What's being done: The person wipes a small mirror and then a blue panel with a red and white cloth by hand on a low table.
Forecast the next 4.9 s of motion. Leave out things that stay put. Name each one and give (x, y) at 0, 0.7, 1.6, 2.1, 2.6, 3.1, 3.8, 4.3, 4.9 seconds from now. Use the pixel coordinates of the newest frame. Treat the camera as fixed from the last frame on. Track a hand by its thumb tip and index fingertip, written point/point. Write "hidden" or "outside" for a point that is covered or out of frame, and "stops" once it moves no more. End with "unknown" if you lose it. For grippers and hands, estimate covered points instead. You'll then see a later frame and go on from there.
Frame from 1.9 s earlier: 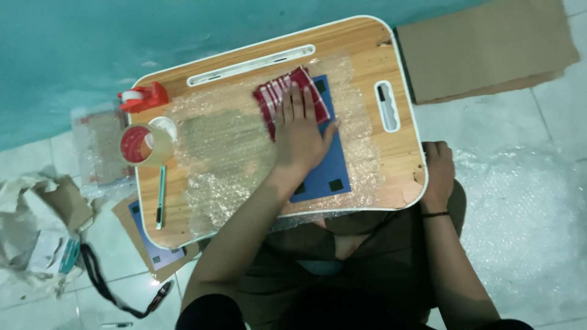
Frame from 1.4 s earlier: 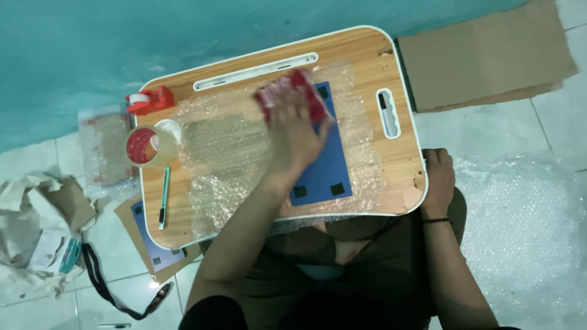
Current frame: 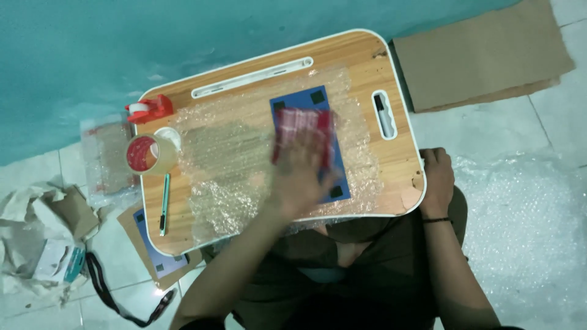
red and white checked cloth: (304, 138) (285, 184) (319, 146) (317, 136) (308, 110) (289, 183) (326, 179) (323, 186) (321, 152)
left hand: (338, 173)/(320, 135) (344, 218)/(309, 181) (366, 186)/(342, 147) (368, 168)/(339, 135) (349, 137)/(330, 107) (346, 210)/(310, 180) (365, 227)/(351, 184) (367, 234)/(347, 191) (371, 190)/(343, 153)

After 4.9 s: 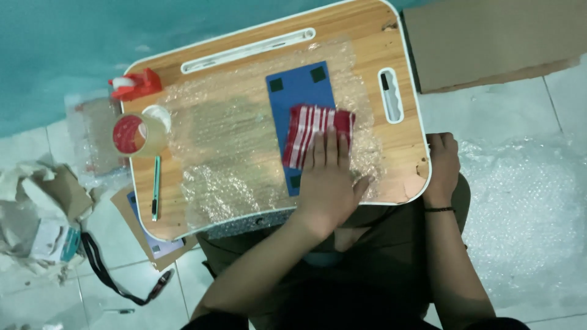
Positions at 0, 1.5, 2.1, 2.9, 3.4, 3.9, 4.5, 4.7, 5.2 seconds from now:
red and white checked cloth: (318, 138) (276, 77) (270, 123) (310, 170) (299, 86) (294, 165) (364, 307) (339, 279) (230, 269)
left hand: (371, 178)/(342, 138) (329, 96)/(297, 69) (323, 145)/(289, 117) (346, 218)/(337, 178) (347, 121)/(325, 87) (348, 199)/(318, 166) (376, 272)/(382, 275) (345, 251)/(348, 256) (213, 262)/(220, 251)
right hand: (416, 151)/(422, 144) (421, 152)/(423, 141) (418, 149)/(424, 141) (421, 146)/(425, 144) (420, 147)/(427, 143) (420, 146)/(425, 144) (427, 149)/(432, 141) (434, 141)/(440, 143) (428, 145)/(446, 139)

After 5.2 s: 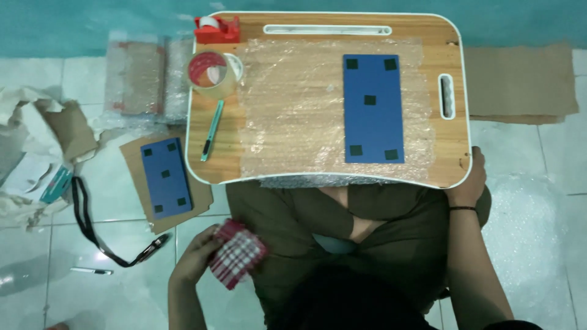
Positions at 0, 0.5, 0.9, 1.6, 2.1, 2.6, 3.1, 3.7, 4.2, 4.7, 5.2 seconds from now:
red and white checked cloth: (238, 253) (223, 252) stops
left hand: (220, 242)/(229, 232) (254, 243)/(244, 228) (241, 198)/(234, 188) (228, 205)/(230, 212) (293, 226)/(277, 202) (372, 152)/(362, 104) (372, 158)/(362, 110) (371, 159)/(360, 111) (374, 160)/(361, 116) (373, 160)/(360, 117) (367, 170)/(350, 117)
right hand: (448, 158)/(463, 156) (474, 152)/(479, 163) (475, 181)/(469, 179) (461, 166)/(452, 171) (466, 163)/(458, 164) (476, 144)/(478, 133) (429, 128)/(436, 112) (415, 138)/(425, 127) (417, 138)/(427, 125) (418, 138)/(428, 125) (419, 134)/(428, 122)

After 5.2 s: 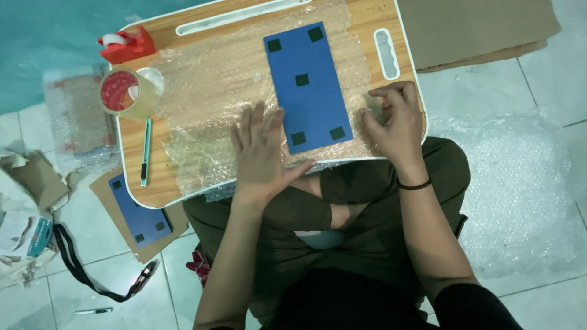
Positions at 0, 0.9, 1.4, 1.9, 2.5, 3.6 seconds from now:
clear bubble wrap sheet: (265, 97) (260, 99) (277, 102) (272, 103) (268, 102) (270, 106)
left hand: (315, 162)/(282, 111) (265, 162)/(239, 130) (260, 161)/(233, 130) (261, 162)/(233, 131) (260, 163)/(231, 129) (305, 16)/(324, 0)
right hand: (364, 113)/(370, 98) (316, 113)/(312, 96) (339, 12)/(349, 33) (320, 7)/outside (328, 37)/(313, 22) (345, 36)/(337, 15)

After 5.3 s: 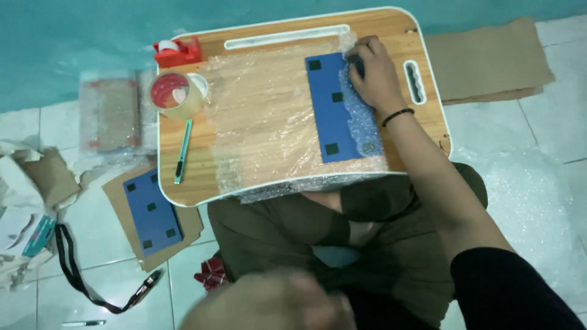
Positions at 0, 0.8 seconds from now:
right hand: (356, 68)/(353, 57) (342, 94)/(338, 65)

